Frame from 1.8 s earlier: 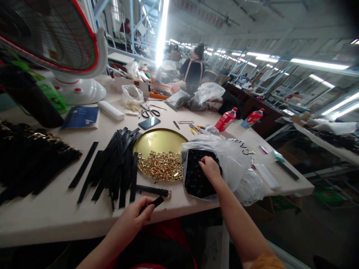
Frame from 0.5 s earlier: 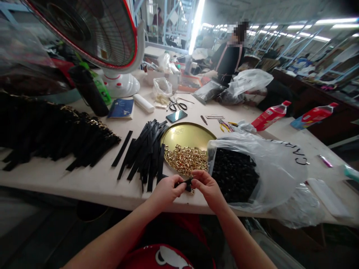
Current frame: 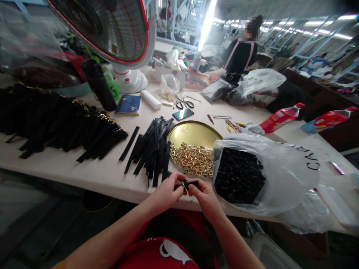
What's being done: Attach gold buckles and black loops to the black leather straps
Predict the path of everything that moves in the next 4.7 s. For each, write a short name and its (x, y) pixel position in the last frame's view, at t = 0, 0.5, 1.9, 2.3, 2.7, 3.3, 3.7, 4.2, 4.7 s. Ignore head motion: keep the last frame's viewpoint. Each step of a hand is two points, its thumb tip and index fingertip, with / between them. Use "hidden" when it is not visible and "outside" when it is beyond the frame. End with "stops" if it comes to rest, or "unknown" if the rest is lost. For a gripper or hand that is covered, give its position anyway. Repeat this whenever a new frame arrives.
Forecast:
black leather strap with gold buckle: (186, 185) (182, 203) (184, 206) (183, 206) (183, 212) (181, 220) (182, 213) (191, 188) (185, 175)
black leather strap: (167, 161) (167, 161) (167, 161) (167, 161) (167, 161) (167, 161) (167, 161) (167, 161) (167, 150)
left hand: (184, 187)/(186, 180) (184, 203)/(181, 200) (180, 210)/(181, 209) (178, 209)/(182, 208) (179, 216)/(177, 223) (177, 228)/(173, 233) (179, 219)/(176, 224) (194, 192)/(187, 190) (169, 161)/(172, 154)
right hand: (193, 185)/(188, 184) (188, 205)/(183, 204) (187, 207)/(186, 205) (185, 207)/(185, 206) (185, 213)/(186, 211) (183, 221)/(183, 219) (185, 216)/(183, 210) (198, 189)/(195, 186) (206, 186)/(206, 177)

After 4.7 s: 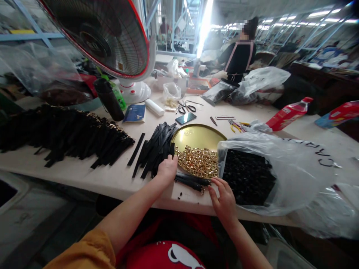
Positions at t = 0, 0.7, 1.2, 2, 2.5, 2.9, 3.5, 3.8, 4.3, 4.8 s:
black leather strap: (172, 153) (175, 186) (188, 202) (182, 202) (191, 198) (195, 210) (192, 199) (181, 185) (180, 180) (179, 183)
small black loop: hidden hidden hidden (234, 170) (209, 189) (209, 200) (196, 199) hidden hidden hidden
gold buckle: hidden hidden hidden hidden hidden hidden hidden hidden (205, 160) (188, 188)
left hand: (173, 164)/(176, 158) (178, 191)/(178, 187) (191, 207)/(193, 212) (190, 193)/(193, 196) (196, 200)/(197, 206) (197, 210)/(198, 219) (191, 201)/(192, 196) (184, 185)/(186, 190) (182, 180)/(182, 186) (190, 185)/(187, 187)
right hand: (211, 187)/(211, 179) (204, 202)/(199, 195) (216, 181)/(211, 181) (233, 171)/(233, 169) (213, 188)/(210, 183) (213, 198)/(210, 192) (195, 201)/(195, 200) (200, 174)/(200, 174) (203, 161)/(205, 164) (189, 193)/(190, 192)

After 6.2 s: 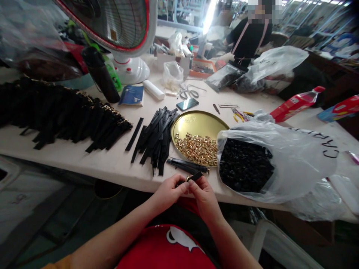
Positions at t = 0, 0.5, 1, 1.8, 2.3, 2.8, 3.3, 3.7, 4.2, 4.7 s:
black leather strap: (190, 179) (187, 183) (189, 190) (190, 196) (192, 189) (188, 179) (193, 175) (189, 182) (190, 188) (191, 186)
gold buckle: (188, 179) (186, 184) (187, 193) (189, 198) (186, 188) hidden hidden hidden hidden hidden
small black loop: hidden hidden hidden hidden hidden (241, 154) (217, 168) (198, 178) (196, 186) (195, 184)
left hand: (191, 183)/(189, 187) (189, 185)/(186, 191) (188, 192)/(184, 202) (192, 201)/(186, 204) (193, 192)/(183, 195) (193, 179)/(191, 185) (199, 174)/(198, 179) (192, 183)/(193, 188) (191, 192)/(194, 194) (191, 189)/(192, 192)
right hand: (190, 182)/(190, 180) (193, 180)/(193, 185) (191, 192)/(189, 192) (193, 196)/(191, 197) (191, 191)/(193, 192) (240, 156)/(238, 155) (222, 164)/(220, 163) (202, 179)/(201, 177) (199, 187)/(197, 183) (199, 182)/(195, 181)

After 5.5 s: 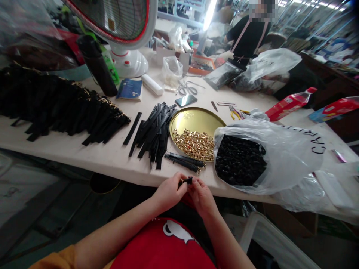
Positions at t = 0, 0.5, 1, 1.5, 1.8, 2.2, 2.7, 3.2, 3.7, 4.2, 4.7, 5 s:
black leather strap: (185, 182) (184, 185) (189, 183) (186, 187) (183, 190) (184, 196) (182, 198) (183, 193) (193, 162) (186, 157) stops
black leather strap: hidden hidden hidden hidden hidden hidden hidden hidden hidden (150, 126) (192, 181) (192, 178)
gold buckle: hidden (187, 185) (182, 180) (193, 184) (190, 185) (191, 194) hidden hidden hidden hidden hidden hidden
left hand: (186, 183)/(187, 182) (182, 187)/(183, 183) (185, 185)/(183, 180) (185, 191)/(182, 189) (184, 195)/(180, 192) (182, 203)/(180, 197) (182, 201)/(182, 199) (181, 195)/(180, 195) (194, 165)/(193, 161) (156, 131)/(153, 130) (182, 184)/(187, 178) (194, 184)/(196, 178)
right hand: (192, 180)/(190, 179) (189, 183)/(187, 181) (193, 181)/(186, 181) (194, 185)/(190, 187) (188, 187)/(193, 190) (185, 195)/(188, 192) (182, 200)/(182, 199) (187, 192)/(185, 186) (202, 165)/(201, 163) (199, 173)/(202, 166) (207, 172)/(204, 174) (230, 161)/(228, 158)

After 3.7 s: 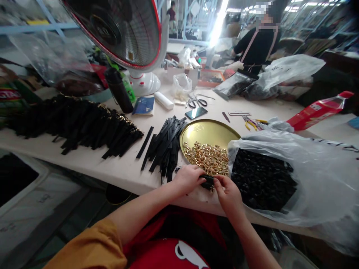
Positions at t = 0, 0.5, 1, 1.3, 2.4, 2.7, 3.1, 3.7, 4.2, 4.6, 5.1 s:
black leather strap: (205, 178) (197, 172) stops
black leather strap: hidden (161, 140) (204, 201) (205, 198) (202, 187) (203, 182) (203, 194) (202, 219) (199, 205) (193, 185) (190, 184)
small black loop: hidden hidden hidden hidden (241, 176) (218, 181) (216, 192) (205, 218) (202, 204) hidden hidden
left hand: (206, 182)/(205, 177) (167, 144)/(164, 143) (194, 204)/(199, 197) (207, 206)/(209, 198) (204, 192)/(206, 187) (201, 183)/(204, 185) (203, 195)/(206, 202) (203, 217)/(204, 231) (199, 205)/(201, 196) (195, 183)/(197, 190) (193, 177)/(196, 184)
right hand: (215, 182)/(214, 180) (213, 191)/(215, 183) (221, 193)/(218, 194) (248, 179)/(246, 175) (240, 177)/(240, 175) (220, 181)/(217, 176) (221, 193)/(219, 187) (209, 214)/(205, 207) (202, 202)/(203, 192) (219, 173)/(219, 166) (215, 160)/(214, 162)

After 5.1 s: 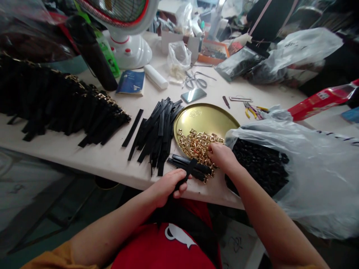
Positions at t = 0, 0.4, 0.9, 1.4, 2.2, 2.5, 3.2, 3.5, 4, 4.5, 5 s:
black leather strap: (183, 178) (189, 180) (185, 197) (186, 199) (194, 196) (192, 194) (196, 200) (195, 206) (197, 212) (189, 187) (195, 184)
gold buckle: (210, 149) (205, 178) (192, 208) (193, 209) (208, 190) (205, 191) (190, 200) (191, 209) (190, 208) hidden hidden
left hand: (187, 172)/(190, 178) (194, 185)/(193, 187) (192, 207)/(192, 208) (195, 209)/(190, 212) (193, 199)/(191, 206) (188, 198)/(188, 204) (193, 201)/(187, 212) (195, 212)/(188, 220) (198, 219)/(192, 212) (195, 191)/(188, 196) (199, 186)/(195, 195)
right hand: (210, 151)/(209, 153) (206, 181)/(208, 180) (190, 222)/(190, 195) (192, 223)/(192, 199) (209, 193)/(210, 186) (206, 193)/(206, 188) (197, 202)/(196, 203) (196, 209)/(193, 206) (194, 220)/(194, 215) (241, 156)/(240, 154) (241, 154)/(240, 154)

